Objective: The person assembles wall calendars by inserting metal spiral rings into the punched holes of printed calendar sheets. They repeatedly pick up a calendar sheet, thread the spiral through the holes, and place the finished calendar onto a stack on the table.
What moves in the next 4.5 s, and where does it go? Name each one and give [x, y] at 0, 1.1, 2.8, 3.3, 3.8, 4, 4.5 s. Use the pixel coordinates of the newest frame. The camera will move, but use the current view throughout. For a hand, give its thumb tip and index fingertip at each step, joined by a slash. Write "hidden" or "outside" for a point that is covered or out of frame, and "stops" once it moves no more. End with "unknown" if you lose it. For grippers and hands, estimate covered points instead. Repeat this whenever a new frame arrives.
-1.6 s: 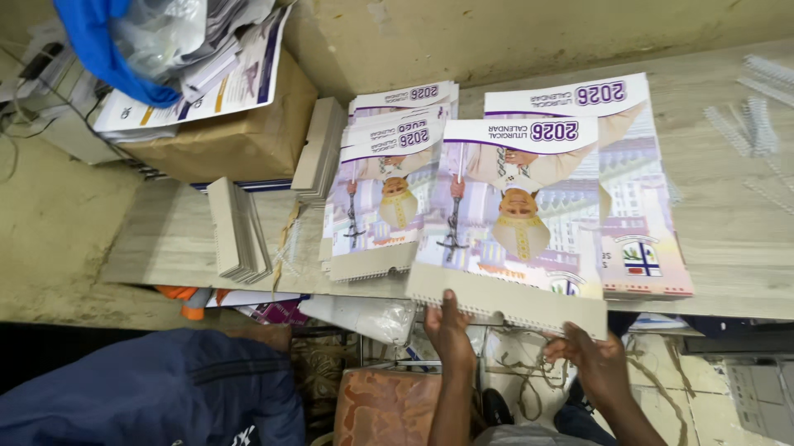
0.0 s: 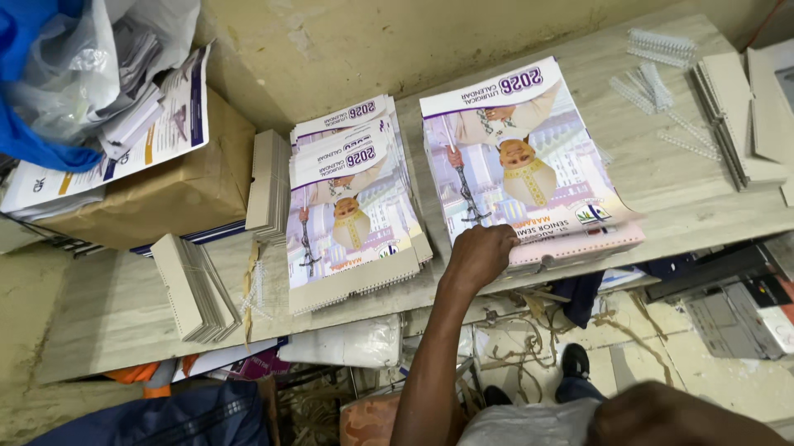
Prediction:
punched 2026 calendar sheets: [521, 161] [567, 25] [538, 188] [541, 184] [521, 191] stops
punched grey cardboard strip: [734, 118] [734, 118] [752, 116] [584, 236] [573, 279] [572, 278] [563, 284]
left hand: [512, 247]/[510, 250] [469, 133]/[469, 127] [477, 305]/[471, 328] [484, 304]/[478, 316] [476, 316]/[483, 314] [477, 316]/[484, 316] [472, 322]/[476, 319]
right hand: outside [647, 107]/[638, 110] [750, 134]/outside [672, 257]/[635, 214] [658, 291]/[618, 255] [655, 291]/[614, 256] [672, 145]/[685, 147]

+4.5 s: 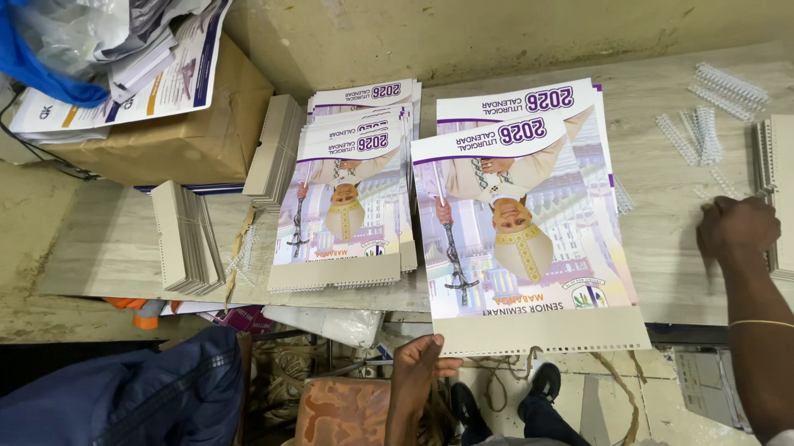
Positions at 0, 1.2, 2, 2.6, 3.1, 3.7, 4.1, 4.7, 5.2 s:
punched 2026 calendar sheets: [521, 233] [518, 231] [517, 231] [519, 225] [519, 227] [506, 215] [507, 206] stops
punched grey cardboard strip: [541, 332] [539, 334] [538, 324] [540, 316] [542, 316] [557, 271] [565, 257] [571, 241] [571, 242]
white wire spiral: [710, 201] [484, 358] [492, 343] [488, 338] [495, 339] [524, 233] [529, 219] [518, 203] [521, 203]
left hand: [442, 346]/[449, 341] [457, 359]/[459, 343] [453, 349]/[451, 354] [450, 341]/[444, 325] [459, 341]/[450, 325] [465, 331]/[465, 314] [478, 332]/[457, 301] [486, 211]/[487, 217] [490, 214]/[496, 210]
right hand: [701, 204]/[714, 208] [477, 393]/[476, 385] [526, 339]/[516, 357] [520, 339]/[513, 351] [494, 356]/[497, 381] [528, 233]/[522, 239] [541, 224]/[531, 227] [560, 225]/[552, 225] [554, 234]/[548, 224]

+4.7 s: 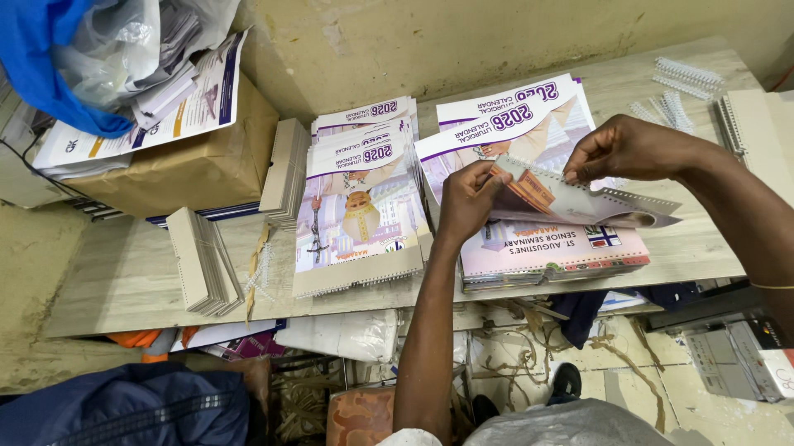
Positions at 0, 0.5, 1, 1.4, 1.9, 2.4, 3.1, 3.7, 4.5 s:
punched 2026 calendar sheets: [527, 173] [527, 175] [524, 177] [524, 177] [530, 181] [531, 181] [535, 192] [539, 223] [532, 217]
punched grey cardboard strip: [589, 193] [589, 195] [581, 189] [584, 193] [591, 199] [588, 194] [605, 213] [556, 311] [550, 308]
white wire spiral: [536, 171] [538, 172] [540, 169] [542, 172] [548, 175] [549, 171] [551, 184] [506, 334] [499, 333]
white wire spiral: [711, 164] [711, 164] [711, 164] [711, 164] [711, 164] [711, 164] [706, 158] [702, 154] [597, 313]
left hand: [508, 180]/[508, 188] [513, 182]/[516, 181] [516, 181]/[517, 175] [520, 186]/[520, 173] [526, 187]/[526, 179] [525, 186]/[518, 173] [531, 201]/[520, 188] [523, 316]/[517, 324] [555, 310]/[561, 323]
right hand: [575, 187]/[567, 190] [570, 198]/[563, 192] [571, 191]/[577, 188] [580, 200]/[581, 195] [592, 197]/[594, 201] [588, 196]/[597, 190] [586, 217]/[599, 220] [679, 171]/[670, 169] [608, 329]/[585, 316]

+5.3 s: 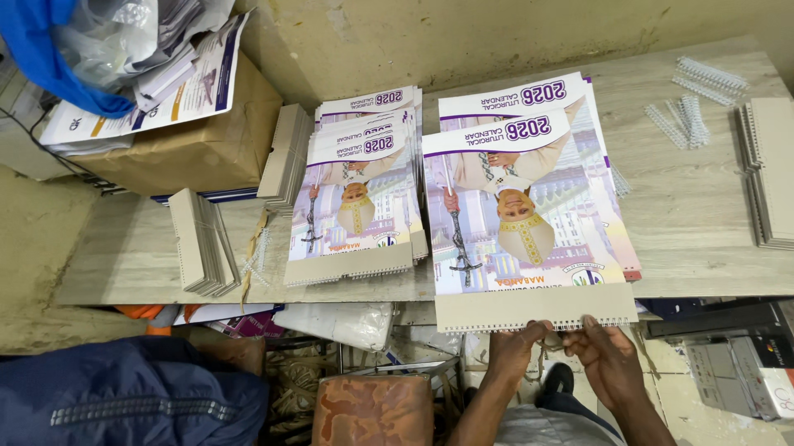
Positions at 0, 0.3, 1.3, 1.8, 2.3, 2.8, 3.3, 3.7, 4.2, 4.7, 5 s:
punched 2026 calendar sheets: [521, 221] [520, 220] [519, 219] [350, 217] [352, 212] stops
punched 2026 calendar sheets: [515, 109] [515, 109] [515, 109] [515, 109] [515, 109] [533, 169] [527, 172] [530, 174] [521, 172] [542, 218] [530, 234]
punched grey cardboard strip: [536, 307] [529, 306] [528, 305] [348, 280] [350, 270] stops
white wire spiral: [484, 328] [477, 324] [475, 324] [310, 299] [316, 287] stops
white wire spiral: [589, 323] [583, 323] [580, 323] [386, 287] [384, 275] stops
left hand: [553, 330]/[549, 337] [547, 325]/[548, 330] [465, 325]/[467, 328] [300, 298]/[304, 301] [486, 286]/[475, 267] [504, 272]/[498, 277] [526, 282]/[500, 265] [542, 278]/[507, 254] [497, 235]/[495, 243] [539, 330]/[519, 307] [471, 330]/[478, 331]
right hand: [587, 328]/[582, 338] [619, 327]/[612, 329] [582, 327]/[570, 340] [388, 291]/[380, 311] [410, 337]/[423, 317] [530, 344]/[519, 349] [588, 260]/[597, 232] [583, 266]/[585, 248] [622, 256]/[667, 226] [579, 310]/[578, 328] [658, 356]/[611, 360]

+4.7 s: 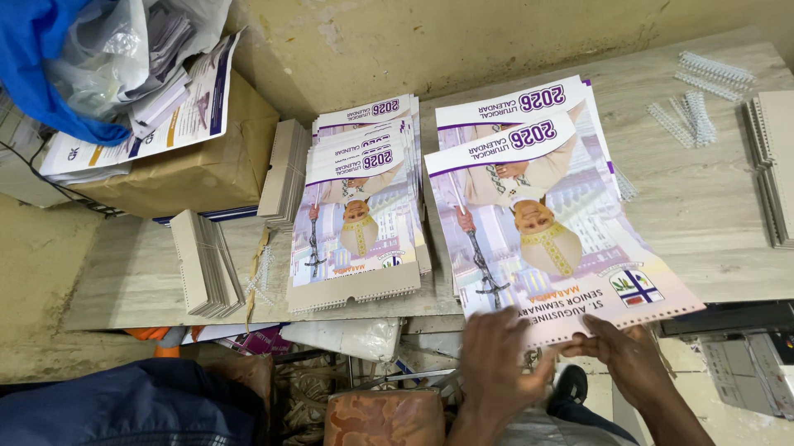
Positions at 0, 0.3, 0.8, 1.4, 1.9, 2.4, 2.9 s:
punched 2026 calendar sheets: [543, 229] [534, 244] [534, 236] [533, 235] [529, 234] [530, 234] [536, 230]
punched grey cardboard strip: [778, 165] [778, 165] [789, 156] [673, 202] [580, 328] [566, 326] [564, 325]
left hand: [546, 351]/[524, 328] [477, 349]/[485, 348] [466, 345]/[474, 340] [468, 339]/[462, 330] [461, 339]/[470, 344] [461, 343]/[474, 351] [462, 342]/[476, 347]
right hand: [587, 325]/[586, 343] [671, 374]/[623, 378] [774, 235]/[773, 209] [752, 268]/[734, 248] [704, 350]/[683, 341] [693, 345]/[670, 336] [630, 177]/[635, 170]

